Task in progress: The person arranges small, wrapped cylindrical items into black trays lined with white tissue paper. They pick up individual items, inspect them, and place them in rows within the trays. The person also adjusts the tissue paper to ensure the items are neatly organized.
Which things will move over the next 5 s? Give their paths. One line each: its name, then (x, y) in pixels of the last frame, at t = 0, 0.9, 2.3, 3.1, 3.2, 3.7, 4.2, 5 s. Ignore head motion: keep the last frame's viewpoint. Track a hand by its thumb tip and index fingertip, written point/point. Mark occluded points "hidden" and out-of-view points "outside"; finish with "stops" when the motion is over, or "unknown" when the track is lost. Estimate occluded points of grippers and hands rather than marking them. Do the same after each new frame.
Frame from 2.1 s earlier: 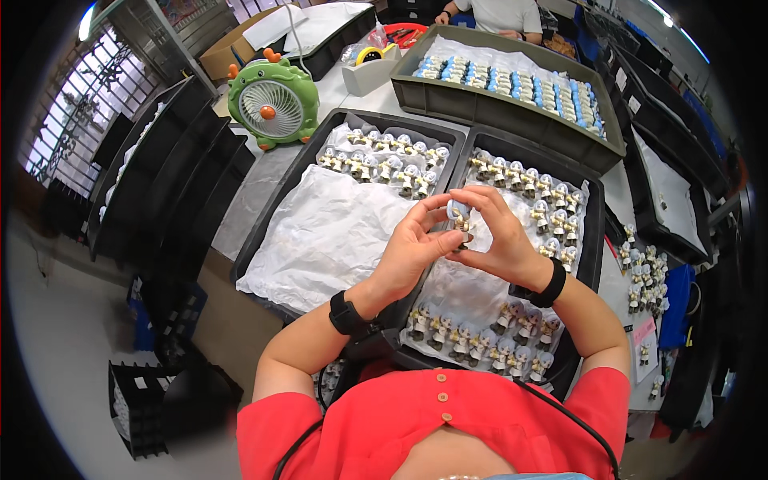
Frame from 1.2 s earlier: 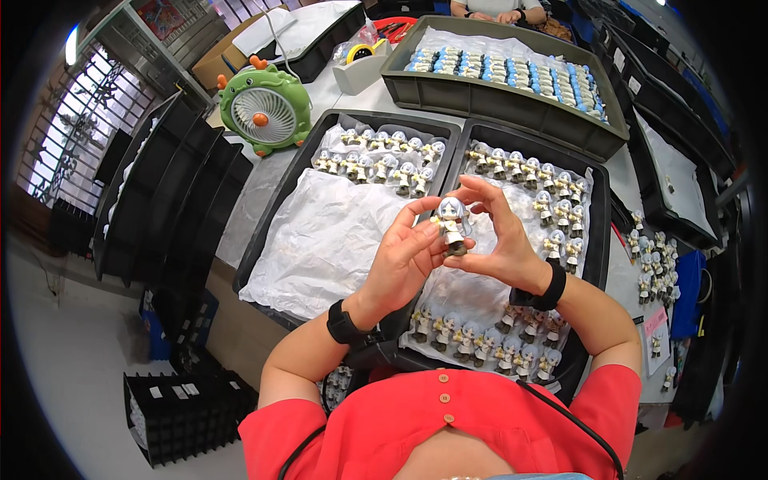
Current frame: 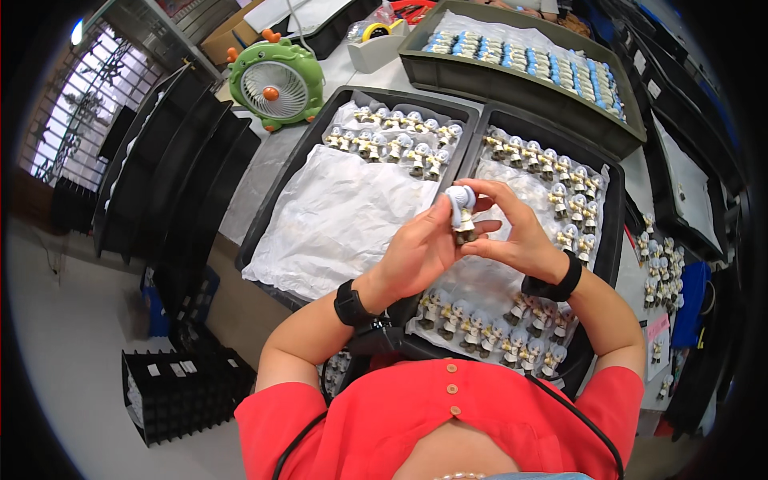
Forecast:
small white and gold figurine: (462, 214) (412, 229) (391, 239) stops
white tissue paper sheet: (336, 221) (336, 221) (316, 231) (317, 241) (299, 260) (295, 266) (297, 269) (340, 233)
left hand: (444, 191)/(482, 187) (411, 235)/(406, 219) (378, 291)/(399, 257) (320, 257)/(327, 246) (316, 260)/(323, 251) (308, 279)/(322, 264) (337, 297)/(329, 290) (293, 252)/(292, 232)
right hand: (467, 252)/(463, 185) (493, 234)/(482, 181) (494, 228)/(482, 194) (396, 302)/(386, 287) (392, 302)/(388, 290) (380, 274)/(388, 277) (374, 341)/(389, 318) (398, 322)/(394, 293)

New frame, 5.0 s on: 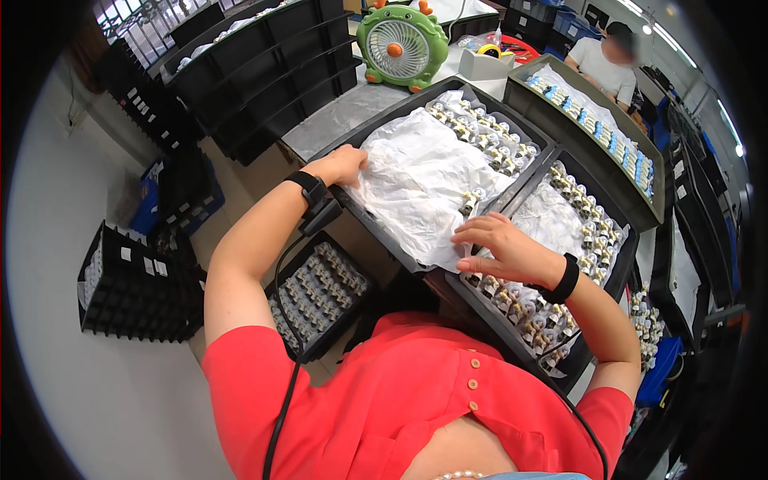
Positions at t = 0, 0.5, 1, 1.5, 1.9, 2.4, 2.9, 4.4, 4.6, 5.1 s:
white tissue paper sheet: (418, 182) (416, 183) (418, 185) (420, 179) (400, 172) (414, 175) (422, 180) (449, 160) stops
small white and gold figurine: hidden hidden hidden hidden hidden hidden (579, 241) (582, 269) (582, 280) (547, 208)
left hand: (355, 185)/(360, 168) (349, 170)/(352, 169) (348, 173)/(351, 174) (361, 173)/(367, 166) (422, 268)/(414, 266) (385, 201)/(367, 200) (365, 193)/(347, 192) (542, 263)/(544, 261) (542, 269)/(545, 270) (547, 218)/(545, 182)
right hand: (460, 263)/(457, 243) (450, 226)/(450, 227) (483, 204)/(470, 190) (487, 215)/(476, 202) (490, 212)/(480, 200) (505, 213)/(498, 189) (497, 255)/(494, 240) (580, 270)/(585, 250) (583, 288)/(586, 263) (545, 229)/(561, 172)

